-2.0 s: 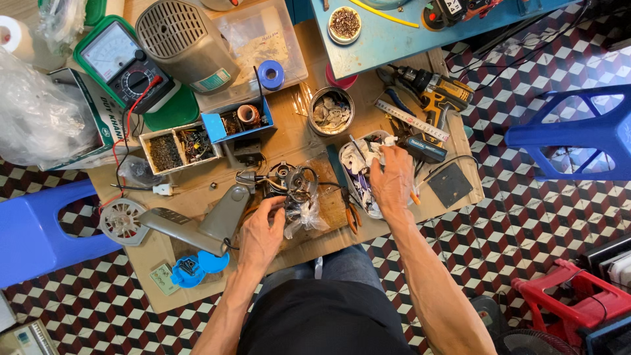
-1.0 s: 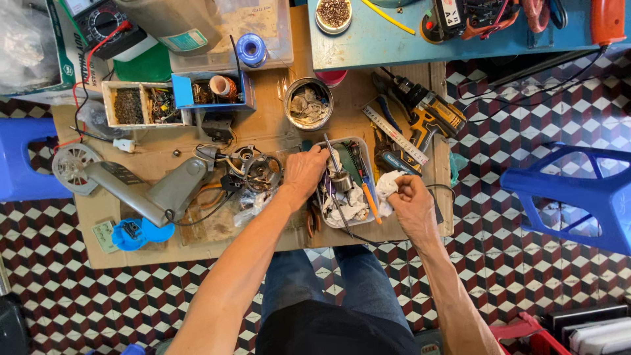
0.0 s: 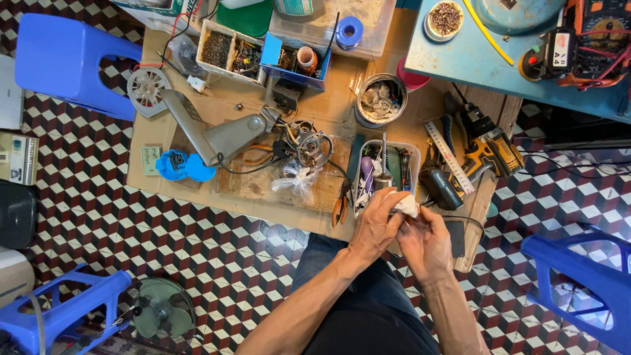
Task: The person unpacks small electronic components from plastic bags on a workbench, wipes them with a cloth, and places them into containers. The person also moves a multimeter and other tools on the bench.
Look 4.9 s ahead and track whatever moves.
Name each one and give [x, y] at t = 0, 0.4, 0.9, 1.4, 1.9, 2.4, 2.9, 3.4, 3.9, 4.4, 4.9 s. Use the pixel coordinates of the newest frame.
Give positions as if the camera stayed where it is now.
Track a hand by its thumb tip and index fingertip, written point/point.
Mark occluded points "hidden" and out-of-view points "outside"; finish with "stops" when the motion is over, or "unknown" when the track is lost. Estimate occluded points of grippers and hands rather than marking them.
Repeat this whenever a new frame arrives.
small white wiping cloth: [405, 205] [346, 197] [318, 206] [286, 194] [299, 194] [281, 202] [283, 204] [283, 182] [290, 175] [276, 186] [263, 190]
metal motor end cover: [314, 149] [314, 149] [314, 149] [314, 143] [307, 158] [303, 172] [304, 174] [311, 152] [306, 136] stops
left hand: [403, 212]/[405, 191] [344, 196]/[343, 189] [317, 204]/[322, 199] [286, 172]/[290, 193] [301, 180]/[303, 172] [288, 190]/[291, 182] [288, 193]/[292, 186] [296, 174]/[292, 167] [302, 165]/[295, 165] [284, 173]/[280, 171] [270, 180]/[265, 177]
right hand: [427, 208]/[411, 202] [386, 214]/[384, 203] [371, 192]/[374, 185] [329, 148]/[332, 140] [337, 178]/[340, 168] [316, 206]/[320, 194] [315, 207]/[320, 196] [334, 172]/[342, 161] [323, 137]/[328, 131] [370, 174]/[375, 163] [355, 219]/[358, 207]

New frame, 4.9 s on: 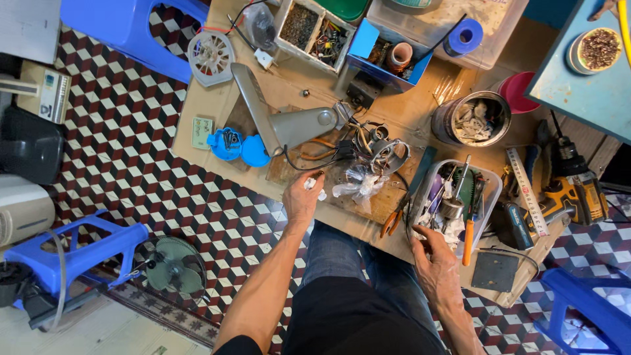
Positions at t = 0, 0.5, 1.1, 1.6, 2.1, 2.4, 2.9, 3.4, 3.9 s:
small white wiping cloth: [313, 185] [344, 199] [357, 204] [387, 213] [366, 207] [384, 193] [378, 182] [378, 178] [325, 191]
metal motor end cover: [389, 156] [389, 156] [389, 156] [389, 156] [389, 156] [389, 156] [407, 134] [404, 92] [406, 130]
motor part in clear plastic bag: [361, 183] [361, 181] [371, 191] [396, 196] [406, 196] [417, 197] [421, 186] [434, 140] [404, 188]
left hand: [322, 178]/[316, 172] [358, 194]/[343, 173] [368, 200]/[356, 199] [396, 202]/[386, 205] [376, 196]/[367, 192] [390, 195]/[390, 169] [382, 180]/[377, 166] [386, 170]/[383, 163] [332, 181]/[328, 181]
right hand: [413, 241]/[417, 228] [393, 223]/[395, 212] [384, 183]/[381, 184] [407, 188]/[411, 187] [419, 186]/[418, 184] [426, 185]/[423, 183] [433, 170]/[429, 170] [450, 119]/[446, 118] [415, 179]/[411, 171]

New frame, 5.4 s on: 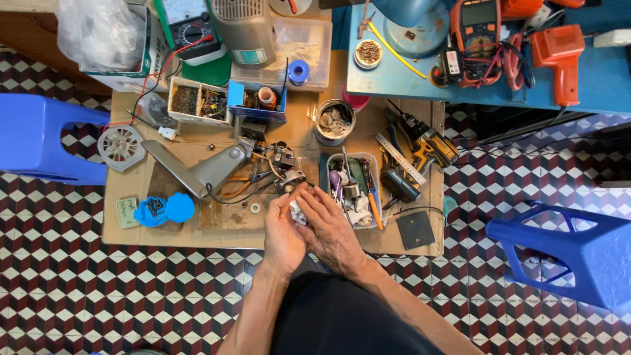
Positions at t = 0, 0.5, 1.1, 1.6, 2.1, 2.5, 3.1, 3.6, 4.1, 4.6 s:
small white wiping cloth: [298, 211] [326, 235] [326, 213] [322, 232] [345, 256] [342, 268] [326, 239] [343, 227] [323, 245] hidden
clear plastic tub of tools and rags: [354, 190] [354, 190] [354, 190] [354, 190] [354, 190] [354, 190] [354, 190] [354, 185] [373, 180] [373, 180]
yellow and black cordless drill: [424, 150] [424, 150] [424, 150] [427, 150] [438, 135] [424, 127] [418, 115] stops
steel ruler: [400, 159] [400, 159] [400, 159] [397, 151] [407, 140] [410, 115] [367, 145] [370, 154] [402, 153] [435, 207]
left hand: [286, 195]/[304, 184] [320, 231]/[335, 234] [321, 201]/[329, 197] [320, 220]/[321, 214] [340, 243]/[337, 236] [337, 257]/[333, 250] [325, 226]/[320, 226] [343, 219]/[332, 213] [322, 237]/[304, 236] [331, 229]/[321, 220]
right hand: [300, 230]/[300, 197] [331, 244]/[332, 225] [407, 197]/[415, 193] [409, 162]/[410, 163] [426, 155]/[424, 162] [414, 119]/[410, 119] [379, 169]/[379, 167] [380, 171]/[381, 167] [406, 175]/[408, 181] [429, 224]/[423, 225]

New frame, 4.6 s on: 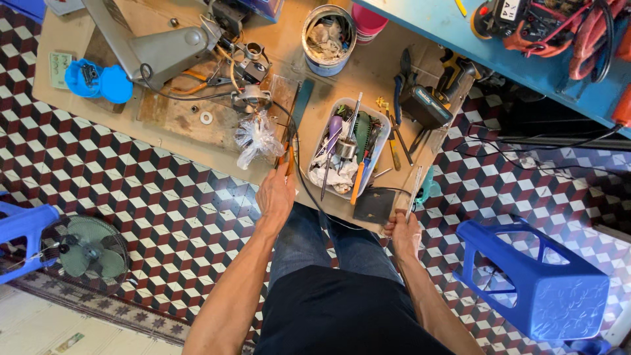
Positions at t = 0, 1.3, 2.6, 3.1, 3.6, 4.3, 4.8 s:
small white wiping cloth: hidden hidden hidden hidden [275, 81] [323, 117] [358, 133]
steel ruler: [414, 191] [368, 163] outside outside hidden hidden hidden
round tin can of used rags: [328, 37] [335, 48] [318, 20] outside [309, 14] stops
left hand: [292, 175]/[285, 162] [325, 85]/[326, 31] [317, 61]/[314, 17] [290, 20]/outside [286, 41]/[292, 42] [325, 100]/[338, 103] [368, 132]/[362, 118]
right hand: [399, 207]/[394, 205] [368, 185]/[367, 185] outside outside outside [321, 120]/[335, 96] [399, 181]/[410, 171]

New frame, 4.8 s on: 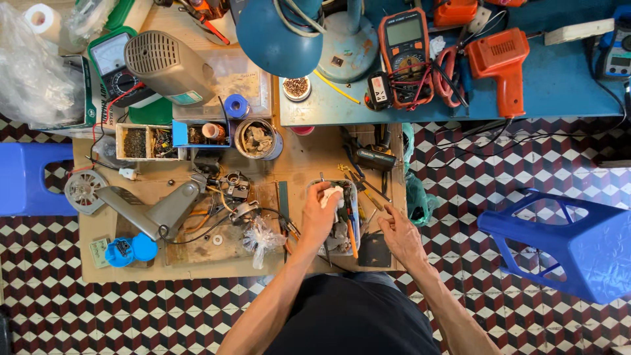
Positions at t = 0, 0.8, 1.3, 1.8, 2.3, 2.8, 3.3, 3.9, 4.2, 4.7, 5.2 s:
small white wiping cloth: [330, 196] [332, 183] [338, 191] [334, 194] [333, 196] [316, 198] [355, 149] [323, 169] [319, 179] [313, 183] [305, 208]
orange digital multimeter: [406, 56] [406, 56] [406, 56] [406, 56] [406, 56] [406, 56] [406, 56] [426, 44] [434, 36] [416, 32] [401, 32]
red-handled scissors: [449, 74] [449, 74] [442, 65] [492, 63] [456, 72] [447, 82] [469, 68] stops
orange soldering gun: [501, 61] [501, 61] [501, 61] [536, 54] [531, 47] stops
left hand: [337, 193]/[328, 184] [337, 201]/[340, 197] [339, 204]/[332, 184] [332, 209]/[324, 187] [332, 208]/[323, 190] [322, 200]/[311, 184] [341, 147]/[354, 146] [310, 171]/[321, 168] [305, 180]/[317, 176] [299, 186]/[311, 181] [293, 211]/[305, 202]
right hand: [381, 218]/[387, 204] [386, 223]/[386, 207] [432, 103]/[458, 71] [494, 80]/[519, 60] [473, 90]/[473, 65] [446, 40]/[453, 29] [392, 98]/[397, 84] [402, 39]/outside [422, 18]/outside [396, 30]/outside [377, 88]/[384, 48]

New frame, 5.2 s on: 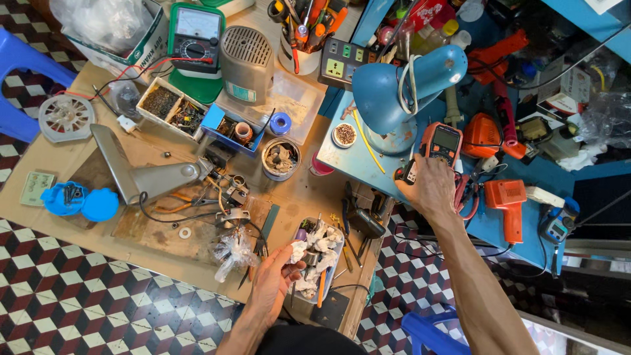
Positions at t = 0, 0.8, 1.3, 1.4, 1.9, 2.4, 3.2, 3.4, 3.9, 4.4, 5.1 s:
small white wiping cloth: [298, 250] [278, 234] [248, 210] [262, 232] [261, 252] [268, 244] [266, 242] [268, 244] [267, 253] stops
orange digital multimeter: [440, 156] [406, 154] [406, 154] [406, 154] hidden hidden hidden hidden hidden hidden hidden
small black wired fan component: [217, 155] [217, 155] [217, 155] [217, 155] [217, 155] [217, 155] [220, 176] [223, 177] [199, 176] [177, 167] [146, 176]
grey fan stand with control panel: [140, 177] [140, 177] [140, 177] [140, 177] [140, 177] [140, 177] [140, 177] [140, 177] [140, 177] [145, 193] [143, 202]
left hand: [287, 249]/[298, 245] [274, 238]/[281, 231] [228, 218]/[233, 182] [226, 214]/[230, 181] [147, 134]/[142, 122] [191, 148]/[191, 146] [219, 181]/[204, 166] [234, 186]/[211, 168] [210, 186]/[193, 176] [171, 167]/[176, 176] [147, 169]/[143, 182]
right hand: [398, 182]/[416, 157] [310, 228]/[307, 224] [261, 219]/[256, 216] [271, 222]/[267, 218] [270, 244]/[266, 244] [277, 235]/[272, 237] [276, 229]/[270, 228] [279, 230]/[274, 231] [278, 238]/[272, 239] [273, 238]/[268, 239] [273, 241]/[268, 242]

